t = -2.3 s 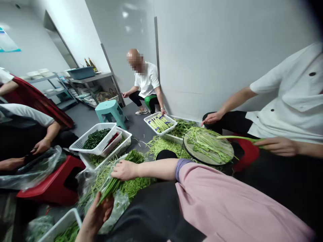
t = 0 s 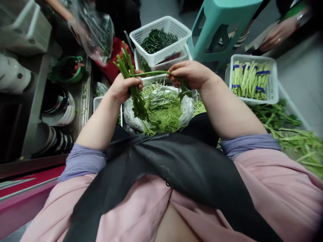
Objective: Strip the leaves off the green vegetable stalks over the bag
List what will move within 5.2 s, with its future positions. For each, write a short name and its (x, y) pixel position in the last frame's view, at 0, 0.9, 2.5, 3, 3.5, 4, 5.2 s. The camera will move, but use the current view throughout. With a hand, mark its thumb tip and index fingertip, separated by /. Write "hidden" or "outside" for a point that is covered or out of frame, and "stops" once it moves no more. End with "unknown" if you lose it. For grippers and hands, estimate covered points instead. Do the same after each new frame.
bunch of leafy green stalks: (132, 86) (132, 86) (109, 71) (117, 82) (108, 79) (104, 82) (139, 92)
left hand: (141, 80)/(142, 75) (138, 63)/(136, 69) (87, 38)/(90, 56) (101, 48)/(103, 64) (93, 48)/(95, 63) (86, 50)/(88, 64) (147, 73)/(142, 80)
right hand: (169, 75)/(170, 80) (149, 93)/(152, 90) (164, 106)/(164, 103) (162, 88)/(161, 86) (170, 94)/(168, 94) (172, 113)/(172, 114) (155, 83)/(158, 87)

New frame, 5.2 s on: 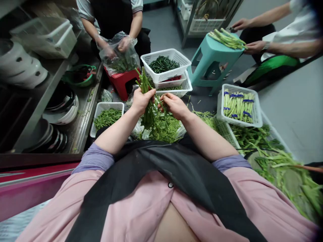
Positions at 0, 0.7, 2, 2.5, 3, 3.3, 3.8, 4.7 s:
bunch of leafy green stalks: (148, 101) (149, 98) (163, 107) (149, 105) (141, 101) (135, 97) (137, 95) (126, 89)
left hand: (158, 87)/(152, 92) (159, 87)/(154, 91) (172, 109)/(167, 108) (162, 93)/(161, 95) (153, 89)/(148, 90) (146, 80)/(141, 84) (146, 77)/(143, 79) (136, 66)/(131, 71)
right hand: (162, 96)/(164, 99) (177, 102)/(181, 104) unknown

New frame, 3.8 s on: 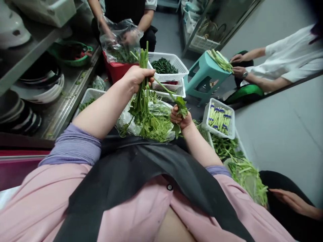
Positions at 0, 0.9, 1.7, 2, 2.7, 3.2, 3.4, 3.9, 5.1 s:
bunch of leafy green stalks: (143, 87) (137, 77) (149, 93) (151, 96) (149, 101) (148, 93) (150, 102) (144, 95) (155, 104)
left hand: (156, 72)/(153, 73) (154, 57)/(146, 60) (168, 89)/(163, 88) (171, 89)/(165, 88) (166, 87)/(162, 87) (167, 81)/(160, 85) (170, 89)/(163, 93) (161, 80)/(155, 83) (172, 101)/(168, 101)
right hand: (177, 107)/(175, 111) (169, 121)/(169, 121) (173, 108)/(173, 109) (180, 109)/(183, 113) (170, 111)/(171, 114) (177, 110)/(181, 116) (170, 105)/(169, 108) (162, 126)/(161, 123) (172, 103)/(172, 108)

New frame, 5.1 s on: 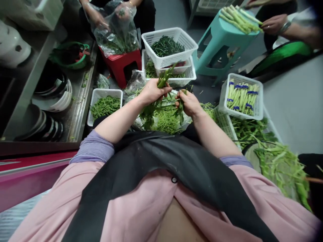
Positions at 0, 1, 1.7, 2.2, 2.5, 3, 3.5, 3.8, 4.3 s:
bunch of leafy green stalks: (155, 96) (141, 87) (129, 74) (132, 70) (132, 70) (134, 69) (116, 58) (93, 53) (123, 74)
left hand: (174, 90)/(170, 90) (151, 71)/(147, 76) (137, 53)/(134, 56) (145, 50)/(140, 50) (143, 50)/(140, 50) (146, 50)/(142, 51) (126, 20)/(117, 25) (88, 9)/(86, 16) (129, 37)/(126, 48)
right hand: (175, 91)/(177, 97) (152, 96)/(157, 97) (167, 106)/(164, 106) (167, 107)/(165, 107) (171, 107)/(166, 108) (170, 108)/(172, 109) (176, 106)/(174, 106) (182, 111)/(181, 110) unknown

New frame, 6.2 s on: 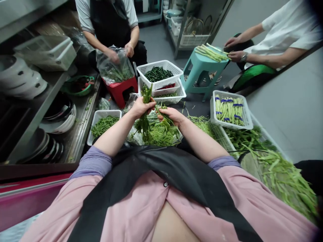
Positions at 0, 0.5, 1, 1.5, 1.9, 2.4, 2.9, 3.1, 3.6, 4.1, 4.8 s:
bunch of leafy green stalks: (144, 113) (149, 115) (145, 114) (143, 114) (136, 114) (133, 111) (136, 110) (135, 114) (133, 118) (119, 108) (126, 110)
left hand: (159, 103)/(154, 104) (162, 110)/(160, 110) (156, 98)/(155, 104) (152, 109)/(148, 108) (149, 96)/(145, 98) (143, 90)/(138, 94) (147, 91)/(140, 95) (146, 92)/(138, 97) (143, 96)/(134, 100) (112, 78)/(106, 89) (125, 85)/(120, 95)
right hand: (157, 110)/(157, 112) (182, 109)/(183, 112) (153, 123)/(155, 123) (153, 118)/(157, 119) (167, 121)/(168, 119) (171, 121)/(170, 118) (157, 123)/(161, 121) (157, 122)/(158, 121) (159, 119)/(157, 118) (163, 132)/(161, 129) (162, 112)/(161, 115)

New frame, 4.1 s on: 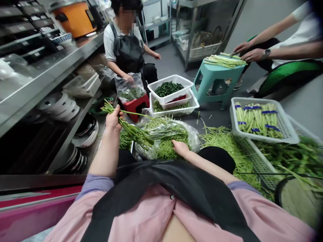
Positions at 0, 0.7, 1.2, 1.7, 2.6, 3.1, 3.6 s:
bunch of leafy green stalks: (127, 126) (133, 128) (135, 128) (143, 133) (146, 135) (152, 134) (159, 134)
left hand: (121, 102)/(117, 110) (132, 107)/(128, 114) (140, 111)/(134, 116) (153, 123)/(148, 125) (156, 120)/(151, 122) (165, 123)/(161, 125) (169, 132)/(170, 130)
right hand: (174, 146)/(172, 142) (166, 129)/(167, 131) (167, 136)/(170, 138) unknown

